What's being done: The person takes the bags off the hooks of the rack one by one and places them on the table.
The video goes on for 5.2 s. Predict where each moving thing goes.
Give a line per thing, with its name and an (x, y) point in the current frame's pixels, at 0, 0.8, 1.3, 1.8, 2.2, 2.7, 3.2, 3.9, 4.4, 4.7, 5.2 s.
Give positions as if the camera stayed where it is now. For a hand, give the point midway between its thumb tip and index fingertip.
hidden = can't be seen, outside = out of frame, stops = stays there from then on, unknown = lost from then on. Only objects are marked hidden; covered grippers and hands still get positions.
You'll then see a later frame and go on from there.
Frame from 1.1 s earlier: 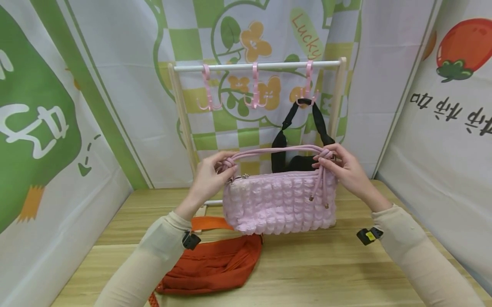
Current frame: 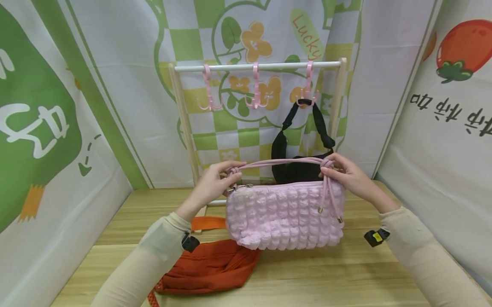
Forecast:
pink quilted handbag: (285, 216) (292, 228) (291, 235) (291, 236) (292, 238) (293, 242) (294, 246) (293, 249) (294, 252) stops
left hand: (238, 169) (242, 178) (243, 187) (244, 189) (246, 189) (249, 198) (248, 202) (248, 205) stops
right hand: (315, 168) (318, 176) (315, 186) (313, 188) (312, 190) (310, 192) (309, 196) (307, 202) (307, 205) (307, 206) (309, 209)

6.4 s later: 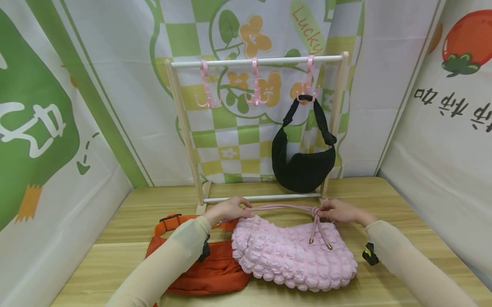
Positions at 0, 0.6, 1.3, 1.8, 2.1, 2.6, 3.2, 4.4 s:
left hand: (247, 210) (246, 210) (245, 211) (245, 211) (243, 213) (242, 213) (243, 212) (246, 176)
right hand: (309, 212) (308, 212) (307, 213) (307, 214) (307, 214) (307, 214) (308, 210) (314, 182)

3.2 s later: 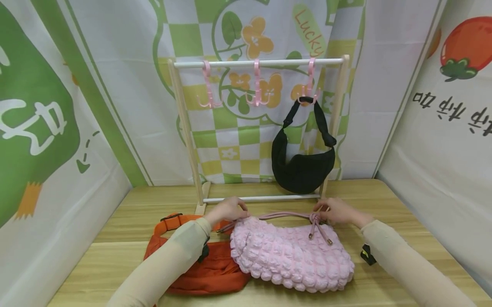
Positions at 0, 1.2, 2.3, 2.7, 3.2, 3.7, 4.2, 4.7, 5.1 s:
left hand: (243, 213) (247, 176) (255, 151) (255, 147) (257, 141) (257, 139) (260, 136) (263, 134) unknown
right hand: (308, 211) (313, 183) (315, 155) (316, 147) (320, 141) (321, 131) (319, 121) (320, 108) (320, 98)

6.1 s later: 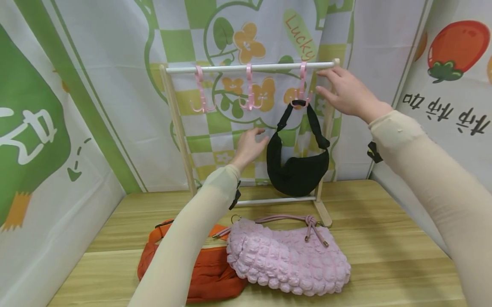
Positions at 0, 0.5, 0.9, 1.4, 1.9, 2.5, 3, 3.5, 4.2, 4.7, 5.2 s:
left hand: (260, 134) (260, 134) (260, 134) (261, 134) (262, 134) (268, 132) (270, 132) (273, 134) (272, 133) (270, 133) (267, 127)
right hand: (309, 82) (305, 77) (304, 75) (299, 72) stops

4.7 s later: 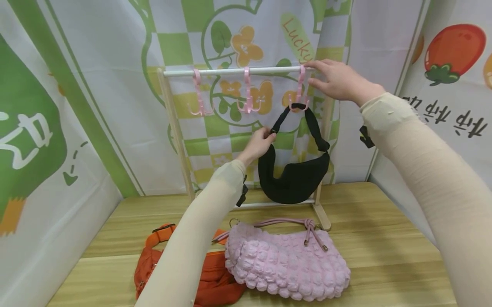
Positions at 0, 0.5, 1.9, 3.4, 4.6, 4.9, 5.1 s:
black crescent shoulder bag: (294, 182) (287, 182) (284, 178) (285, 168) (286, 166) (286, 169) (286, 172)
left hand: (268, 135) (265, 130) (270, 112) (276, 89) (277, 85) (278, 89) (278, 90)

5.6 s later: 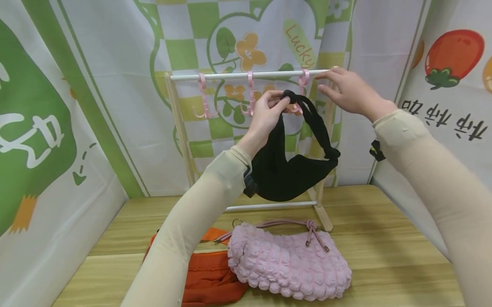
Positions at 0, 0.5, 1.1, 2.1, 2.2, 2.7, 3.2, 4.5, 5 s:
black crescent shoulder bag: (289, 177) (289, 182) (291, 187) (292, 191) (292, 191) (293, 193) (295, 195) (297, 197) (299, 197)
left hand: (280, 97) (280, 103) (283, 107) (280, 109) (280, 110) (277, 112) (273, 116) (266, 124) (266, 128)
right hand: (308, 84) (313, 97) (314, 111) (309, 137) (308, 141) (309, 150) (315, 150) (328, 146) (334, 146)

